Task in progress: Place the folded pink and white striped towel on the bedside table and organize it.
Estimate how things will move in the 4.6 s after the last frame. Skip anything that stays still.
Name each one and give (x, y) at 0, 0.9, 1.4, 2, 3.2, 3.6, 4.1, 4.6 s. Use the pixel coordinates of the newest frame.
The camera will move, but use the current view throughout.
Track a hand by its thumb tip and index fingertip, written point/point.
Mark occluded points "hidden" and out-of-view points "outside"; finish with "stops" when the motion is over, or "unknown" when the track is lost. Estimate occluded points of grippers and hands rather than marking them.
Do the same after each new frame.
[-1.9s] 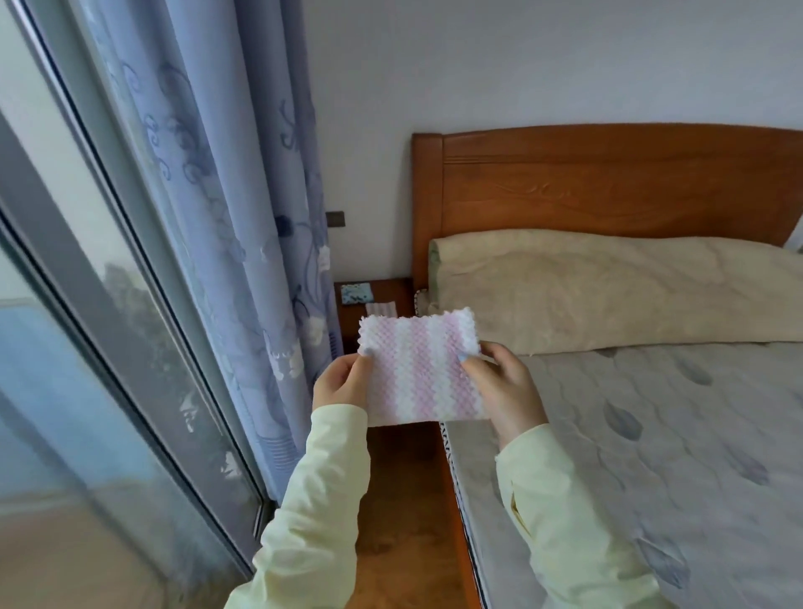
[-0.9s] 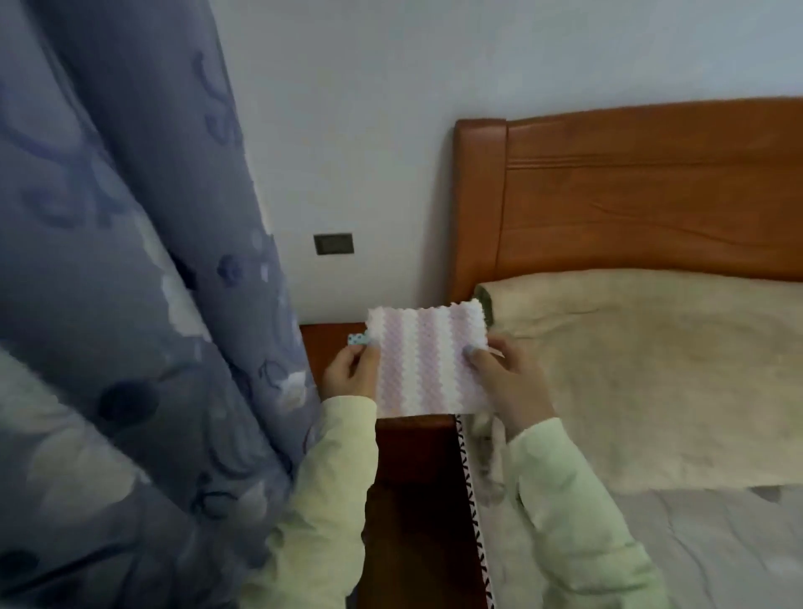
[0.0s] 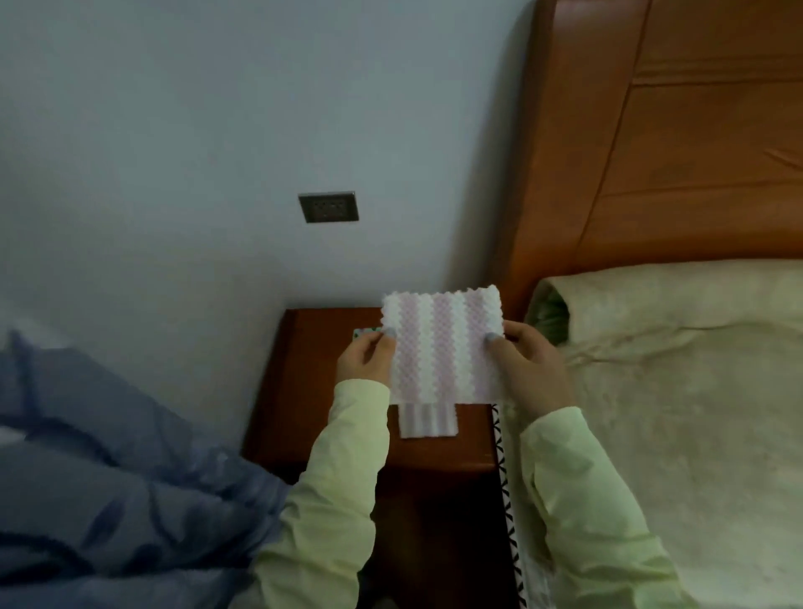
pink and white striped towel: (443, 347) (422, 400) (427, 388) (424, 388) (426, 392) (430, 386) stops
light blue polka-dot towel: (365, 333) (365, 333) (365, 333) (381, 348) (384, 404) stops
left hand: (384, 329)/(386, 329) (396, 390)/(394, 394) (408, 373)/(407, 376) (389, 364)/(392, 339) (425, 399)/(425, 365) (424, 385)/(431, 367) (421, 387)/(422, 361) (420, 390)/(424, 371)
right hand: (490, 329)/(488, 317) (443, 393)/(446, 392) (450, 376)/(452, 375) (444, 376)/(446, 358) (459, 373)/(461, 359) (457, 374)/(462, 376) (458, 376)/(462, 362) (460, 377)/(466, 364)

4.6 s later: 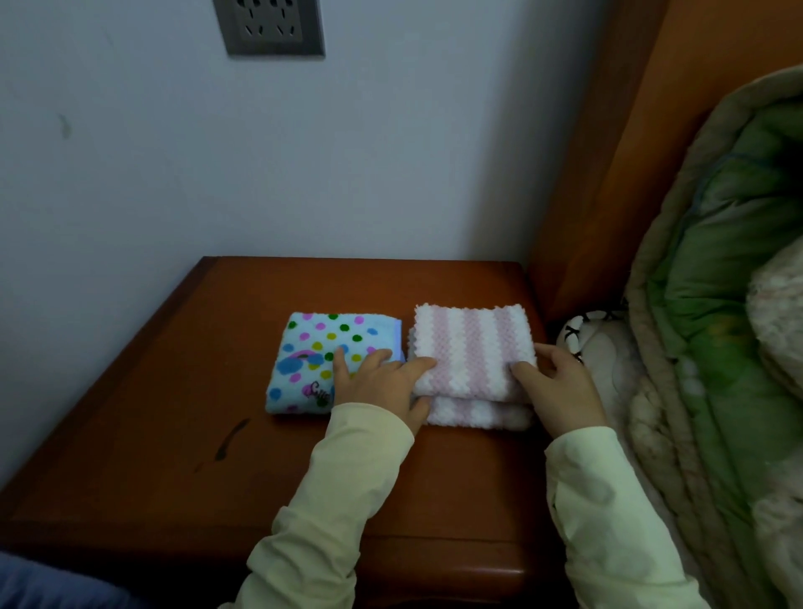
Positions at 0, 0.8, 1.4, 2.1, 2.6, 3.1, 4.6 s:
pink and white striped towel: (472, 352) (411, 287) (322, 338) (328, 346) stops
pink and white striped towel: (477, 412) (477, 412) (477, 412) (477, 412) (477, 412) (463, 382) (266, 337)
left hand: (427, 380)/(435, 345) (372, 305)/(372, 277) (281, 347)/(292, 330) (313, 341)/(321, 313) (356, 345)/(350, 313) (428, 396)/(440, 370) (271, 344)/(267, 322)
right hand: (512, 358)/(521, 338) (474, 301)/(507, 263) (379, 346)/(386, 304) (360, 352)/(372, 311) (469, 323)/(472, 295) (520, 364)/(539, 342) (374, 335)/(389, 285)

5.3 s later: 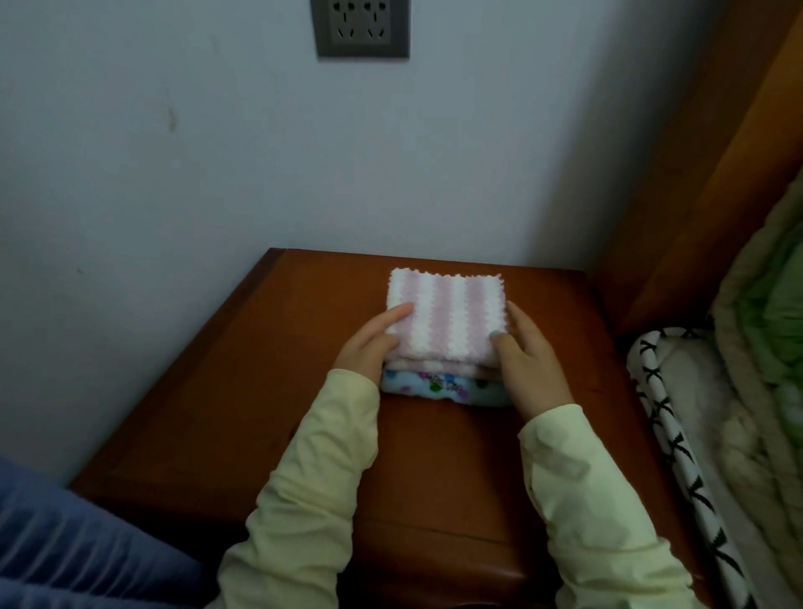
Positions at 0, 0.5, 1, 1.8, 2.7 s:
pink and white striped towel: (442, 367) (480, 360) stops
pink and white striped towel: (447, 316) (490, 313) stops
light blue polka-dot towel: (443, 385) (474, 382) (479, 383) stops
left hand: (396, 340)/(425, 311) (444, 307)/(460, 279) (446, 301)/(467, 275) (445, 278)/(434, 284) (438, 322)/(457, 294)
right hand: (496, 323)/(502, 288) (516, 317)/(508, 287) (520, 319)/(506, 279) (539, 314)/(538, 291) (519, 316)/(512, 288)

